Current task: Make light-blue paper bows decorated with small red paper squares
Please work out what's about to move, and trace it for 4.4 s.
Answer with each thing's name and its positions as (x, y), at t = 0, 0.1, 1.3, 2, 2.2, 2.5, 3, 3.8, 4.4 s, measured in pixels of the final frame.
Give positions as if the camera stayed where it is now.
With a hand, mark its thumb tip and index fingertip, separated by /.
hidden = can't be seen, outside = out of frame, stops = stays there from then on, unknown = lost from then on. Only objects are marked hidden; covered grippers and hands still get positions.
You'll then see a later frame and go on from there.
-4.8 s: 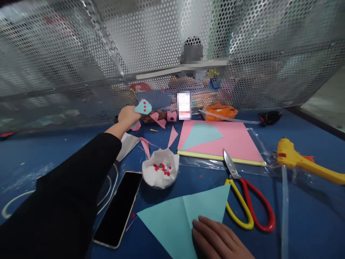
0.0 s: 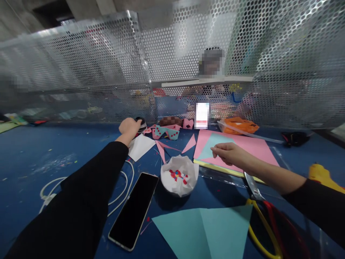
pink paper bow with red squares: (149, 131) (149, 131) (149, 131) (142, 126) (145, 124) (146, 126) (149, 126) stops
black and white striped roll: (140, 124) (141, 124) (129, 122) (129, 119) stops
left hand: (141, 120)/(137, 118) (141, 119)/(137, 117) (130, 116)/(126, 115) (141, 122)/(141, 121) (141, 118)/(142, 118) unknown
right hand: (207, 148)/(215, 158) (206, 148)/(215, 158) (211, 150)/(219, 165) (213, 159)/(222, 170) (210, 159)/(219, 171) (211, 161)/(220, 172) (210, 163)/(219, 174) (208, 166)/(217, 176) (233, 143)/(217, 165)

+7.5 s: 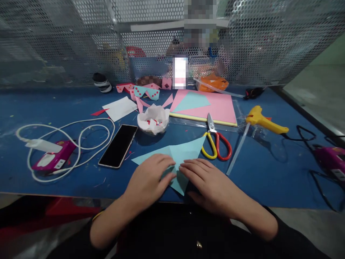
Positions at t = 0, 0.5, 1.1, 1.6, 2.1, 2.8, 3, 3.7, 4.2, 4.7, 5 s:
large light-blue paper triangle: (175, 160) (172, 156) (180, 167) (178, 165) (179, 168) (180, 171) (180, 169) (180, 170) (180, 170) (179, 168) (179, 165)
left hand: (174, 171)/(176, 163) (165, 177)/(171, 167) (167, 185)/(174, 178) (166, 176)/(167, 179) (168, 172)/(165, 177) (168, 180)/(170, 184) (168, 179)/(168, 184) (166, 174)/(161, 183) (166, 175)/(161, 183) (166, 175)/(163, 181) (171, 184)/(183, 176)
right hand: (191, 186)/(177, 170) (181, 181)/(172, 173) (191, 184)/(179, 174) (190, 173)/(186, 168) (188, 170)/(188, 156) (192, 179)/(188, 172) (190, 178)/(190, 170) (189, 173)/(192, 160) stops

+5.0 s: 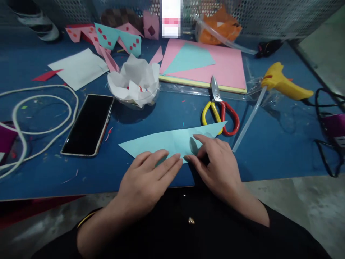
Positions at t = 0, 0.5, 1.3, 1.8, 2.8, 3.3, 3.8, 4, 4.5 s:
large light-blue paper triangle: (174, 145) (173, 147) (172, 152) (173, 150) (173, 124) (174, 125) (176, 121) (175, 125) (171, 120)
scissors with red and yellow handles: (218, 106) (218, 106) (218, 106) (218, 106) (218, 106) (218, 106) (214, 107) (211, 106) (212, 104)
left hand: (167, 171)/(181, 160) (173, 184)/(183, 164) (151, 180)/(157, 162) (175, 142)/(163, 134) (176, 128)/(173, 126) (176, 128)/(173, 124) (177, 128)/(173, 127) (176, 129)/(173, 126) (175, 129)/(170, 125)
right hand: (189, 154)/(192, 139) (199, 169)/(190, 152) (200, 170)/(190, 157) (198, 160)/(193, 155) (269, 103)/(262, 104) (272, 106)/(262, 107) (234, 122)/(235, 108) (222, 118)/(222, 112) (219, 118)/(220, 105)

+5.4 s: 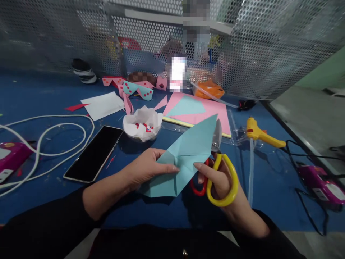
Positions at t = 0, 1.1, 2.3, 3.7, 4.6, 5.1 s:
large light-blue paper triangle: (182, 158) (171, 150) (173, 162) stops
scissors with red and yellow handles: (216, 164) (243, 203) (216, 199) (216, 201) (215, 203) (215, 205)
left hand: (184, 171)/(180, 166) (175, 158)/(172, 157) (179, 167)/(176, 166) stops
right hand: (194, 162)/(202, 166) (264, 240)/(234, 195) (225, 230)/(210, 194) (221, 230)/(208, 195) (226, 220)/(204, 192) (210, 226)/(198, 205)

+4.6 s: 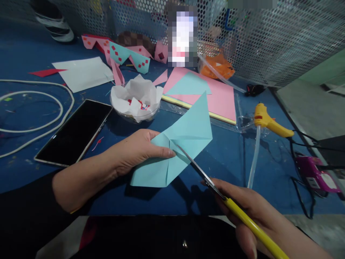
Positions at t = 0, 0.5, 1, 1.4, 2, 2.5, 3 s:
right hand: (233, 213)/(204, 179) (212, 217)/(197, 193) (209, 217)/(198, 197) (213, 219)/(200, 194) (211, 213)/(198, 192) (212, 210)/(199, 193) (212, 212)/(198, 190)

